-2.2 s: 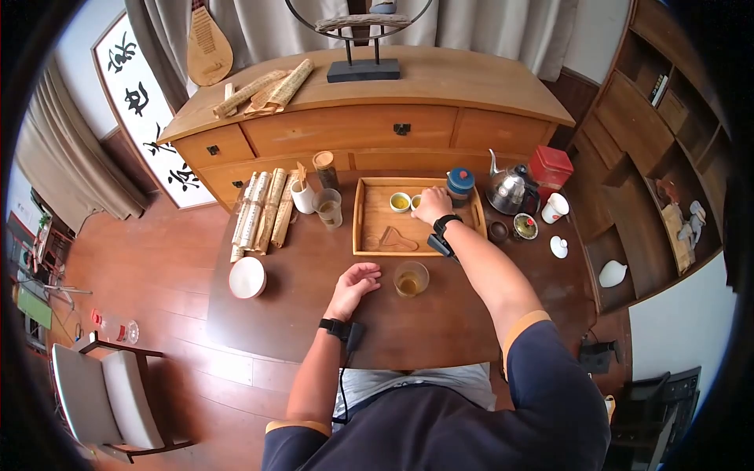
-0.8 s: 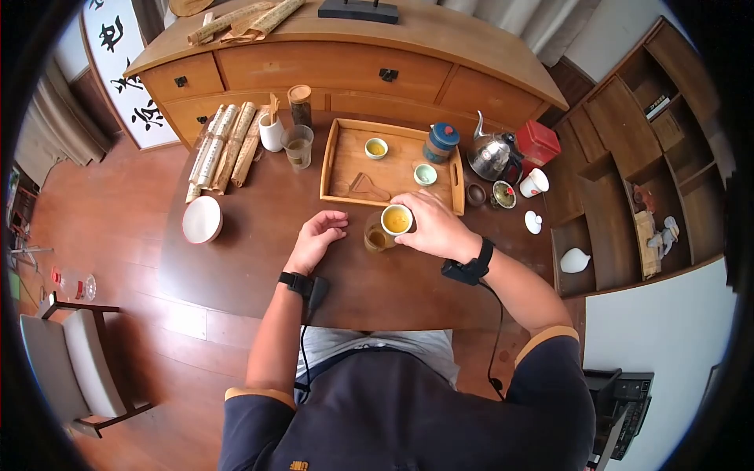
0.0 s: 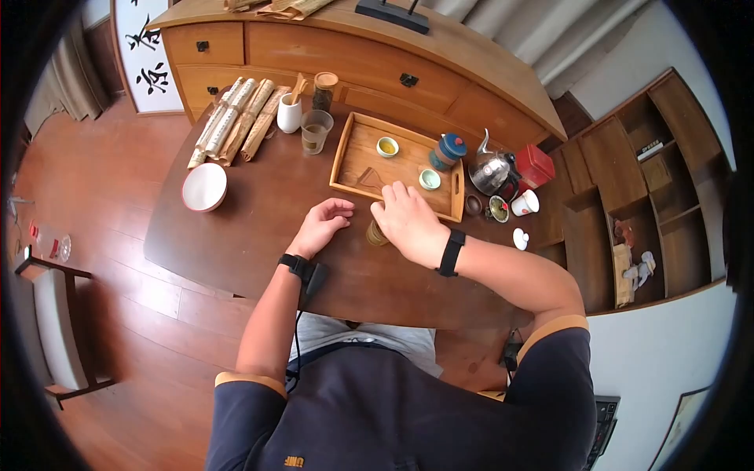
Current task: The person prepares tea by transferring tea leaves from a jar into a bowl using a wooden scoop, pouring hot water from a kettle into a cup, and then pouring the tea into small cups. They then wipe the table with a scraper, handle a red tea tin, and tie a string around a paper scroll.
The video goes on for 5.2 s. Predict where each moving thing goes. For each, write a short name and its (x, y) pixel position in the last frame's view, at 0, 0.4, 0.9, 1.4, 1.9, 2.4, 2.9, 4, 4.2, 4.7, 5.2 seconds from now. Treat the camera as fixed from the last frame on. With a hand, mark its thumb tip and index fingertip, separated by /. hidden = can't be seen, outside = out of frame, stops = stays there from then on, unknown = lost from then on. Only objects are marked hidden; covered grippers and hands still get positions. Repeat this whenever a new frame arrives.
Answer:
right hand: (390, 221)/(388, 212) (382, 228)/(383, 221) (382, 225)/(384, 218) (388, 226)/(387, 218) (389, 226)/(391, 218) (392, 228)/(392, 219) (404, 226)/(398, 212) (407, 148)/(414, 140) (409, 148)/(415, 138) (393, 150)/(405, 136) (381, 156)/(397, 144)

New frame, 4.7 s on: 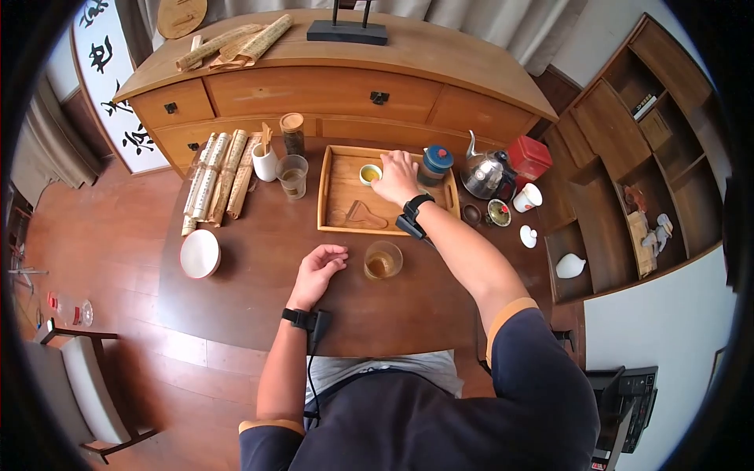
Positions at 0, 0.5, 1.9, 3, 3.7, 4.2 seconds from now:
small celadon teacup: (370, 174) (369, 175) (400, 251) hidden hidden (375, 264)
right hand: (376, 179)/(385, 161) (364, 188)/(379, 170) (401, 271)/(400, 238) (376, 268)/(376, 256) (380, 264)/(377, 252) (389, 263)/(377, 254)

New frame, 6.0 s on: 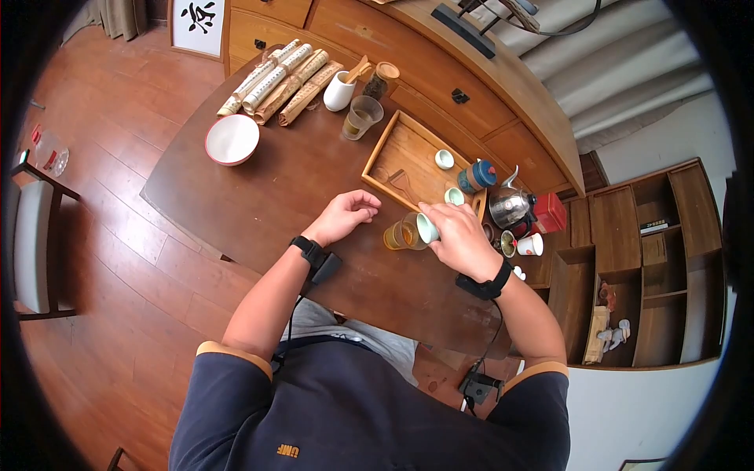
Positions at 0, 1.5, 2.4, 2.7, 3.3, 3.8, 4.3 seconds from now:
small celadon teacup: (426, 227) (432, 218) (425, 229) (435, 226) (455, 167) (428, 146) (427, 150)
right hand: (436, 240)/(424, 206) (429, 235)/(431, 201) (424, 247)/(425, 214) (430, 242)/(437, 210) (451, 173)/(452, 162) (430, 153)/(435, 149) (435, 158)/(452, 152)

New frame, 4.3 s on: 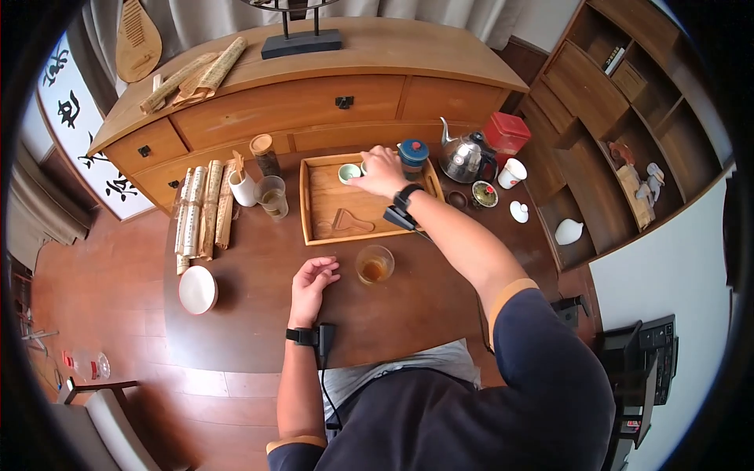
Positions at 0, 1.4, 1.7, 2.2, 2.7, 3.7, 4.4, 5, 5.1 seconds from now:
right hand: (354, 181)/(367, 160) (417, 225)/(421, 235) (458, 258)/(461, 267) (468, 279)/(466, 281) (470, 283)/(465, 288) (492, 147)/(485, 157) (494, 150)/(487, 153) (496, 150)/(493, 153) (499, 157)/(502, 158)

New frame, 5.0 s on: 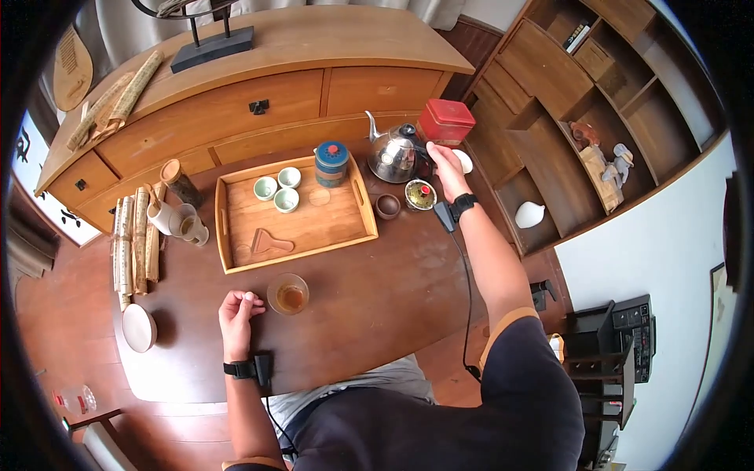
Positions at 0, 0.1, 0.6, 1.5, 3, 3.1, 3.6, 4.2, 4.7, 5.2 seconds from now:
blue teapot lid with red knob: (331, 153) (331, 153) (331, 153) (331, 153) (331, 152) (332, 151) (337, 133) (331, 151) stops
right hand: (431, 145)/(429, 147) (436, 152)/(441, 151) (407, 206)/(433, 178) (411, 208)/(434, 179) (322, 170)/(334, 133) (321, 169)/(335, 135) (324, 150)/(341, 123) (322, 170)/(333, 135) stops

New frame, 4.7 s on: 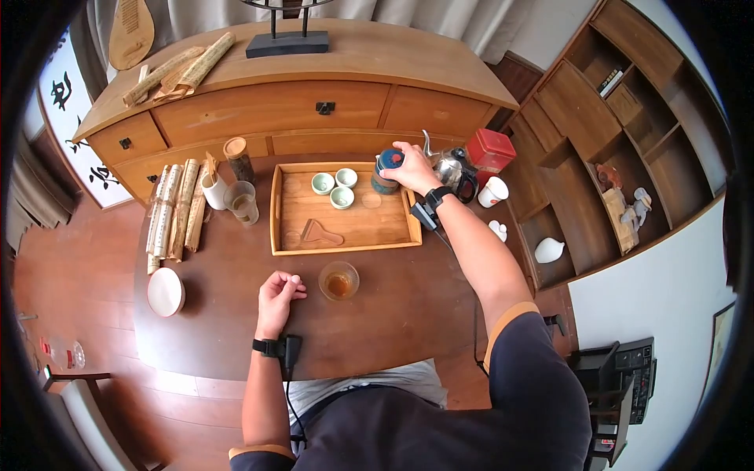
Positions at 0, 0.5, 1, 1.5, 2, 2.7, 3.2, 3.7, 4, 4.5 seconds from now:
blue and glass teapot: (386, 174) (386, 175) (410, 210) (402, 285) (408, 278) (407, 280) (404, 284) (407, 283) (406, 281) (397, 278)
blue teapot lid with red knob: (391, 159) (389, 161) (421, 200) (410, 280) (421, 272) (418, 275) (412, 280) (412, 279) (412, 278) (400, 275)
right hand: (383, 172)/(397, 144) (382, 175)/(394, 145) (412, 221)/(422, 177) (407, 299)/(410, 255) (417, 295)/(426, 247) (414, 294)/(417, 253) (406, 298)/(411, 259) (402, 300)/(421, 262) (398, 299)/(420, 260) (386, 300)/(403, 256)

